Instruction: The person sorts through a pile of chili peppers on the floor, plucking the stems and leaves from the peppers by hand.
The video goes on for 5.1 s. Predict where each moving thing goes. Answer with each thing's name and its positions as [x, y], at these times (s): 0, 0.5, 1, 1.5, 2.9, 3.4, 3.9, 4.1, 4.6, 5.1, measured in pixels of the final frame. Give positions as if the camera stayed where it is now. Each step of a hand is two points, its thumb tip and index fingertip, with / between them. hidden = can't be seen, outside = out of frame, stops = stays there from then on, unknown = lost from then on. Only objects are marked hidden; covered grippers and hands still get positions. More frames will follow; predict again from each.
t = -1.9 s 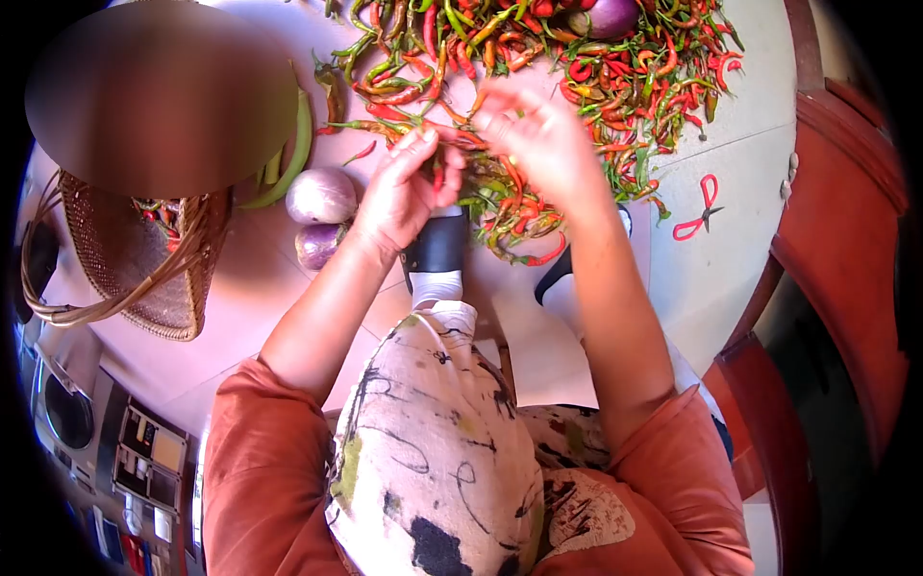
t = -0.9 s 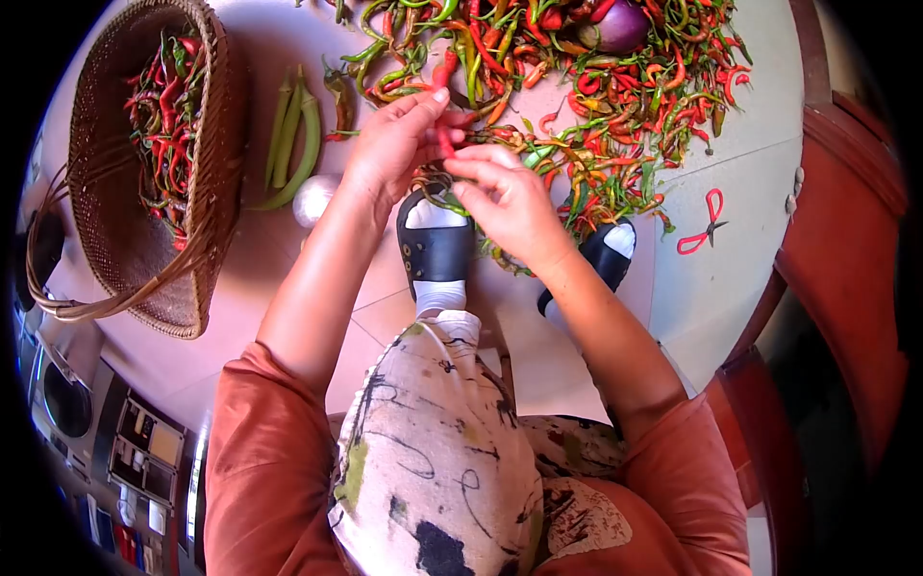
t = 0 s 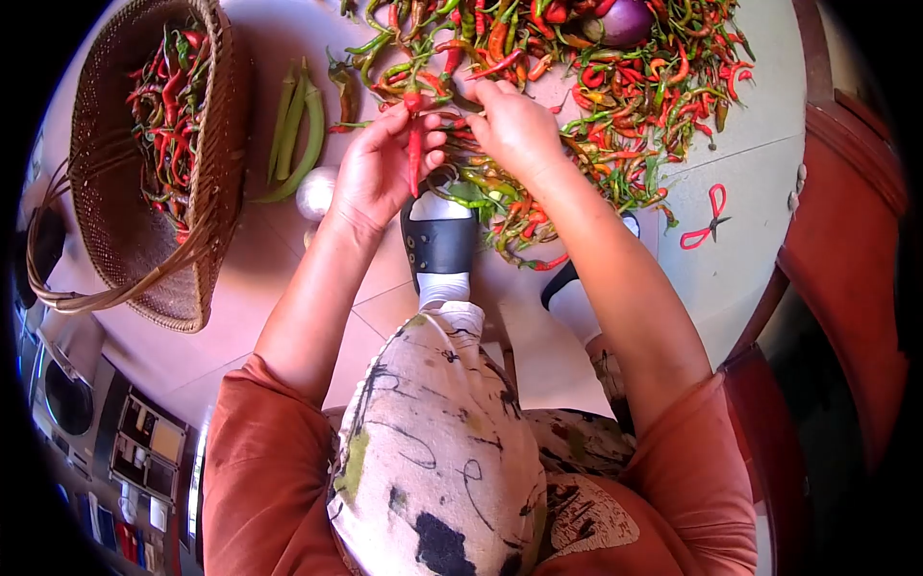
olive-green chili: hidden [470, 83] [456, 134] [444, 125] [415, 88] hidden hidden hidden hidden hidden
curved orange-red chili: hidden hidden hidden hidden hidden [464, 145] [446, 142] [435, 134] [428, 166] hidden
short red chili: hidden hidden hidden hidden [507, 86] [557, 118] [560, 116] [577, 119] hidden hidden
slender red chili: hidden hidden hidden hidden hidden [542, 95] [542, 95] [542, 95] [540, 94] [480, 122]
left hand: [406, 110]/[426, 102] [426, 149]/[426, 139] [446, 128]/[457, 128] [440, 151]/[438, 127] [430, 108]/[433, 104] [435, 124]/[467, 108] [433, 127]/[457, 109] [431, 135]/[444, 111] [427, 126]/[443, 138] [457, 121]/[463, 119]
right hand: [472, 117]/[478, 98] [474, 91]/[474, 90] [459, 146]/[458, 150] [505, 84]/[513, 73] [511, 107]/[517, 98] [559, 127]/[549, 114] [563, 126]/[552, 113] [571, 130]/[570, 120] [544, 97]/[547, 86] [471, 152]/[475, 139]

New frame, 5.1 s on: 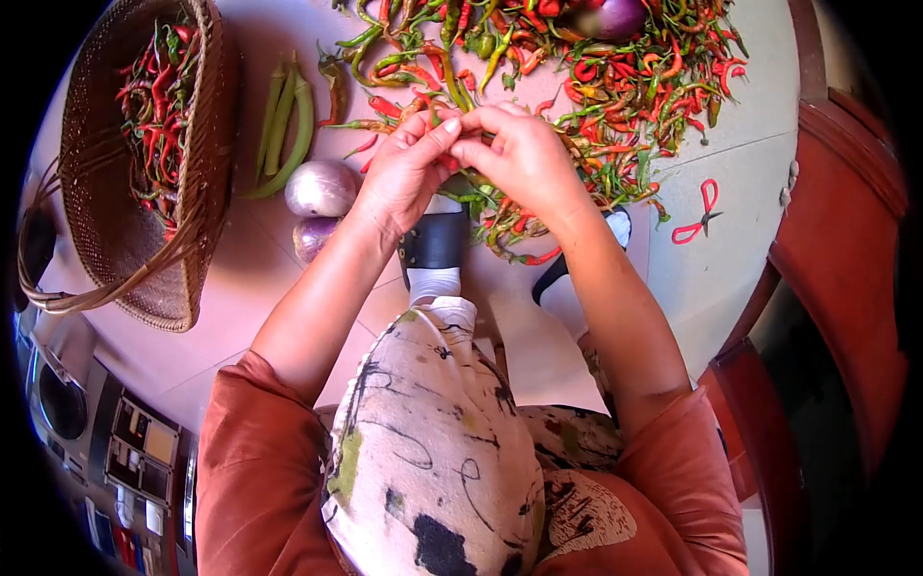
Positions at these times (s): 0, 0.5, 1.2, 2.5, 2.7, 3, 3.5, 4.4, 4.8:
slender red chili: [472, 114] [407, 151] [406, 155] hidden hidden hidden hidden hidden hidden
long yellow-brown chili: hidden hidden hidden [436, 51] [459, 79] [477, 141] hidden hidden hidden
curved green chili: hidden hidden hidden hidden hidden hidden [462, 59] [494, 151] [431, 121]
left hand: [449, 114]/[454, 112] [397, 105]/[407, 107] [393, 103]/[406, 100] [398, 68]/[397, 78] [328, 66]/[327, 76] [418, 100]/[435, 103] [263, 76]/[265, 68] [491, 123]/[501, 127] [458, 149]/[432, 144]
right hand: [462, 145]/[466, 132] [453, 70]/[459, 59] [467, 105]/[474, 90] [437, 13]/[462, 12] [452, 36]/[464, 37] [490, 100]/[486, 95] [485, 53]/[482, 40] [506, 107]/[492, 102] [490, 85]/[487, 71]

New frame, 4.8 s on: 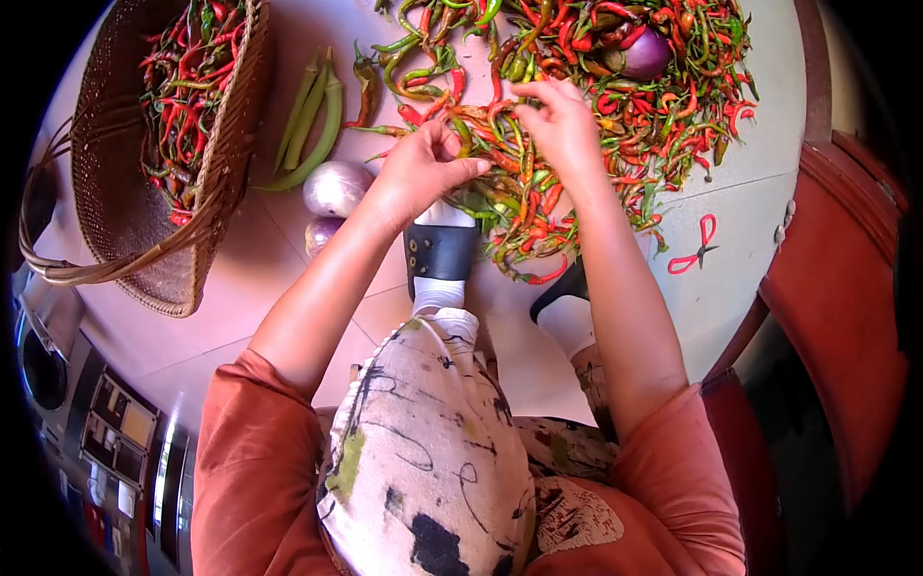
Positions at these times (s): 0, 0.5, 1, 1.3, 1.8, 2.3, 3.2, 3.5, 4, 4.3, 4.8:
curved green chili: [461, 137] [461, 104] [436, 70] [420, 48] [490, 145] [217, 427] hidden hidden hidden hidden hidden
long hooked red chili: hidden hidden hidden [465, 120] [521, 200] [369, 449] hidden hidden hidden hidden hidden
thin yellow-green chili: [528, 66] [528, 66] [574, 103] [599, 126] [629, 231] hidden hidden hidden hidden hidden hidden
left hand: [485, 167]/[460, 160] [471, 131]/[472, 119] [513, 61]/[494, 39] [457, 64]/[459, 58] [515, 173]/[535, 142] [281, 456]/[275, 408] outside [638, 205]/[650, 178] [621, 219]/[618, 209] [620, 216]/[623, 202] [624, 231]/[618, 223]
right hand: [519, 109]/[518, 95] [530, 137]/[524, 118] [518, 94]/[527, 97] [590, 126]/[576, 114] [592, 169]/[570, 143] [745, 504]/[765, 458] [722, 281]/[721, 259] [701, 173]/[704, 163] [669, 168]/[676, 152] [668, 178]/[675, 170] [660, 190]/[668, 185]

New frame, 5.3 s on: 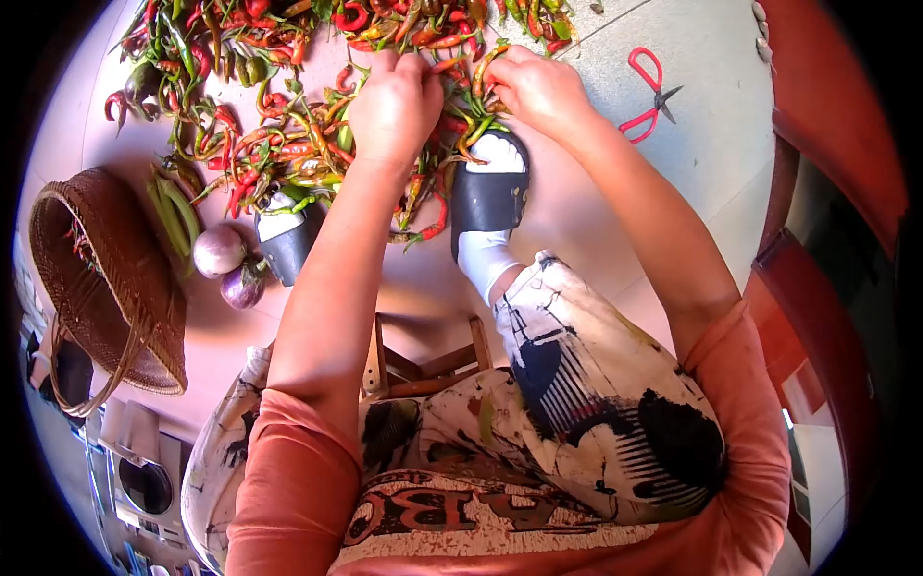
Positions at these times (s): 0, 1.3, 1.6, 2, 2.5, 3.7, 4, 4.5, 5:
long orange-green chili: hidden [456, 97] [454, 88] [448, 121] hidden hidden hidden hidden hidden
wavy red chili: hidden [522, 87] [548, 69] [546, 73] [456, 137] [407, 203] [436, 183] [428, 191] [377, 175]
small orange-red chili: hidden hidden hidden hidden hidden [488, 92] [481, 125] [461, 164] [397, 149]
left hand: [435, 80]/[420, 70] [435, 84]/[436, 87] [440, 84]/[447, 81] [454, 81]/[477, 78] [433, 87]/[479, 105] [406, 162]/[421, 152] [442, 135]/[455, 124] [457, 153]/[458, 150] [386, 129]/[399, 124]
right hand: [502, 88]/[492, 76] [521, 93]/[520, 77] [552, 69]/[545, 65] [561, 74]/[542, 72] [558, 125]/[553, 107] [492, 71]/[489, 71] [501, 104]/[497, 109] [456, 136]/[451, 133] [453, 52]/[451, 39]

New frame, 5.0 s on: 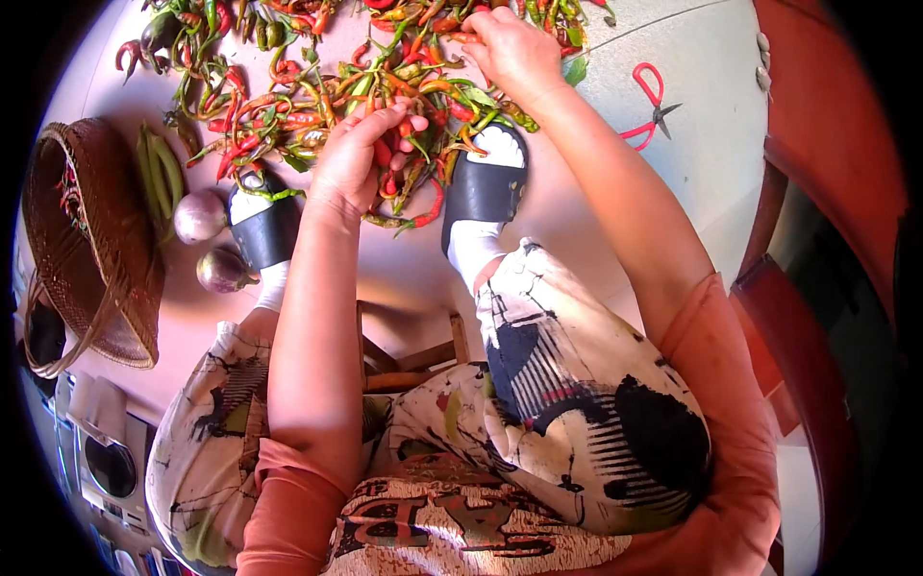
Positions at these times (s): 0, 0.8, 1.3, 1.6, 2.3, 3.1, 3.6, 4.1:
wavy red chili: [382, 151] [397, 156] [400, 148] [403, 153] [390, 163] [397, 167] [388, 177] [397, 193]
small orange-red chili: [405, 128] [418, 137] [411, 135] [408, 140] [403, 150] hidden hidden hidden
tapered orange chili: [464, 37] [493, 65] [441, 104] [434, 122] [413, 139] hidden hidden hidden
left hand: [398, 106]/[410, 105] [411, 114]/[424, 110] [408, 107]/[424, 101] [420, 116]/[430, 111] [402, 117]/[423, 111] [414, 115]/[419, 120] [401, 130]/[413, 123] [424, 144]/[430, 149]
right hand: [470, 43]/[471, 31] [477, 78]/[481, 58] [430, 128]/[451, 100] [425, 137]/[436, 103] [465, 62]/[473, 64] [410, 66]/[428, 47] [453, 57]/[456, 52] [420, 70]/[429, 43]

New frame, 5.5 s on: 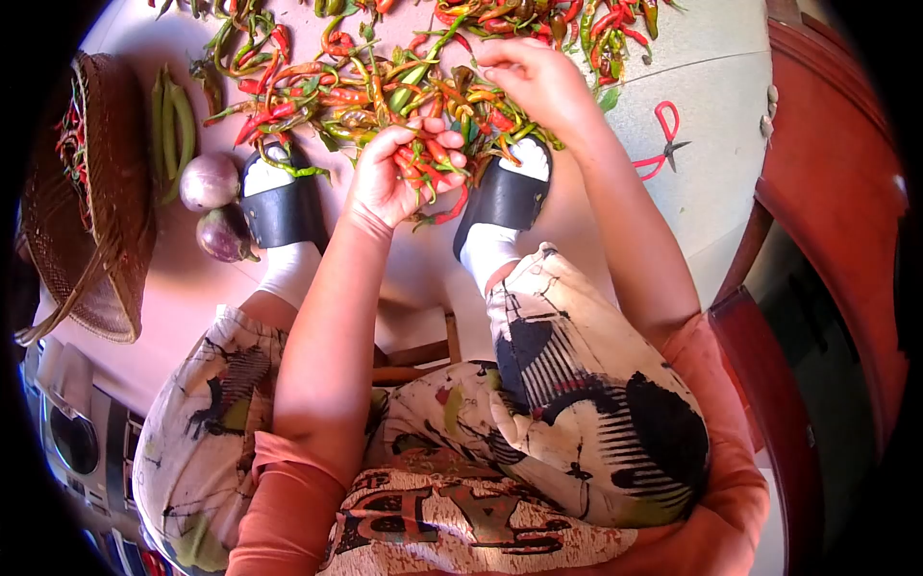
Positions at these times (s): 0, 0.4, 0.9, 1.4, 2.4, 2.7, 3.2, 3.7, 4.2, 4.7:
wavy red chili: [407, 167] [409, 175] [413, 169] [427, 172] hidden hidden hidden hidden hidden hidden
orange chili with a leaf: [582, 119] [582, 119] [582, 119] [582, 119] [582, 119] [582, 119] [582, 119] [582, 119] [582, 119] [503, 106]
left hand: [407, 127]/[434, 126] [422, 131]/[440, 148] [426, 126]/[447, 138] [435, 130]/[461, 129] unknown
right hand: [487, 75]/[478, 56] [490, 66]/[488, 53] [459, 57]/[477, 38] [470, 174]/[456, 133] [455, 47]/[447, 27] [511, 78]/[500, 57] [532, 89]/[525, 75] [486, 127]/[484, 105] [472, 141]/[457, 132] [554, 95]/[544, 77]

